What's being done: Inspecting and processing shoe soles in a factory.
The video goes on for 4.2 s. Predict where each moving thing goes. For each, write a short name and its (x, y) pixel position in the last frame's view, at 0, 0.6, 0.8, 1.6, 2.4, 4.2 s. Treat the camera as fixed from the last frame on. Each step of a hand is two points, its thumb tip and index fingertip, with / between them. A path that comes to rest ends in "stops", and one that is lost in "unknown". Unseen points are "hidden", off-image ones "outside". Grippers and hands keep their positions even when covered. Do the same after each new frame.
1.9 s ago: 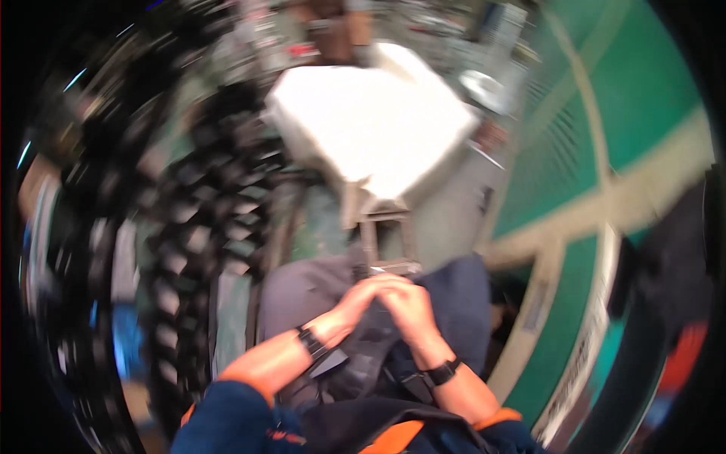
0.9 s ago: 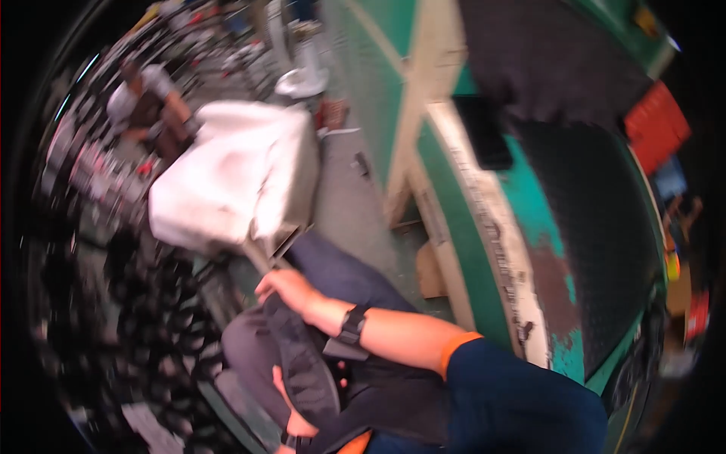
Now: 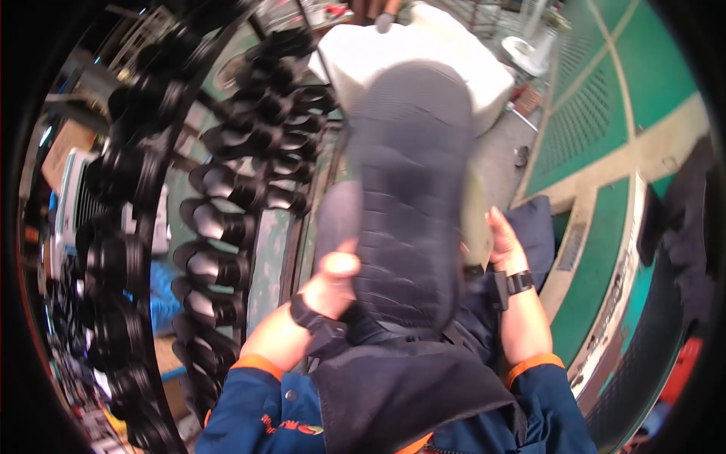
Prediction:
black leather shoe: (411, 202) (256, 242) (290, 274) (272, 229) (277, 226) (277, 226)
olive green shoe last: (476, 221) (413, 75) (413, 75) (413, 75) (413, 75) hidden
left hand: (347, 261)/(408, 209) (272, 298)/(235, 234) (288, 275)/(275, 254) (308, 232)/(303, 218) (361, 192)/(360, 176) (317, 189)/(316, 181)
right hand: (494, 211)/(459, 207) (346, 157)/(329, 173) (293, 255)/(289, 246) (339, 228)/(330, 229) (555, 201)/(541, 194) (542, 249)/(532, 230)

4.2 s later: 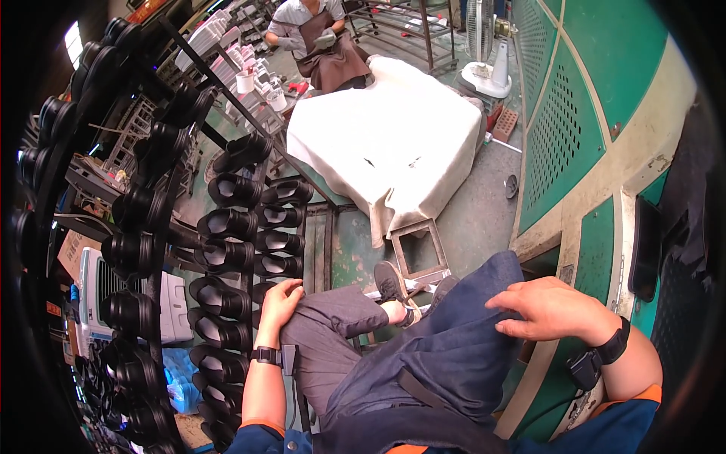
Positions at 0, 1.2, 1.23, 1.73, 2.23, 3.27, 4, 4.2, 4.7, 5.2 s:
T-shaped metal hook tool: (415, 291) (397, 290) (398, 289) (439, 254) (397, 117) (410, 142) (388, 191) (382, 123) (394, 140) (414, 220)
left hand: (299, 290)/(298, 281) (306, 300)/(307, 291) (306, 304)/(306, 296) (307, 310)/(306, 305) (306, 311)/(308, 306) (311, 306)/(310, 301) (302, 311)/(302, 306) (303, 310)/(304, 306) stops
right hand: (505, 329)/(496, 306) (406, 293)/(418, 285) (404, 297)/(416, 290) (484, 235)/(490, 235) (432, 159)/(428, 160) (449, 173)/(446, 176) (450, 202)/(450, 208) (438, 156)/(438, 163) (422, 159)/(425, 164) (445, 205)/(440, 203)

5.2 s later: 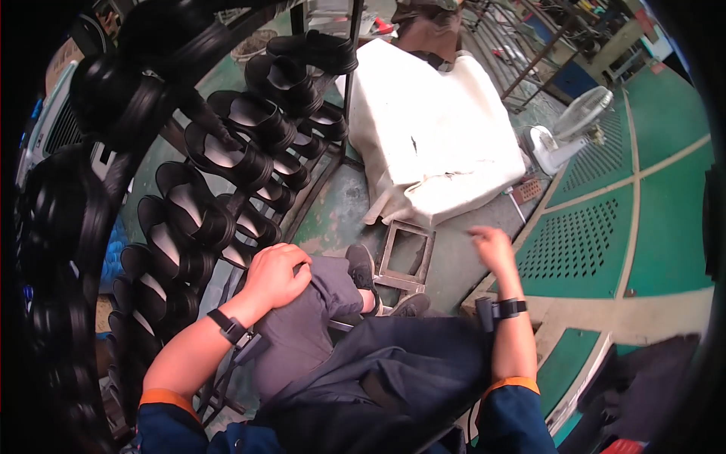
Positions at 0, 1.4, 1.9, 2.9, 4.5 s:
T-shaped metal hook tool: (437, 233) (395, 301) stops
left hand: (305, 270)/(305, 264) (331, 277)/(332, 270) (313, 269)/(314, 263) unknown
right hand: (476, 241)/(470, 235) (407, 303)/(407, 300) (407, 297)/(407, 296) (408, 293)/(411, 291) (410, 287)/(415, 289)

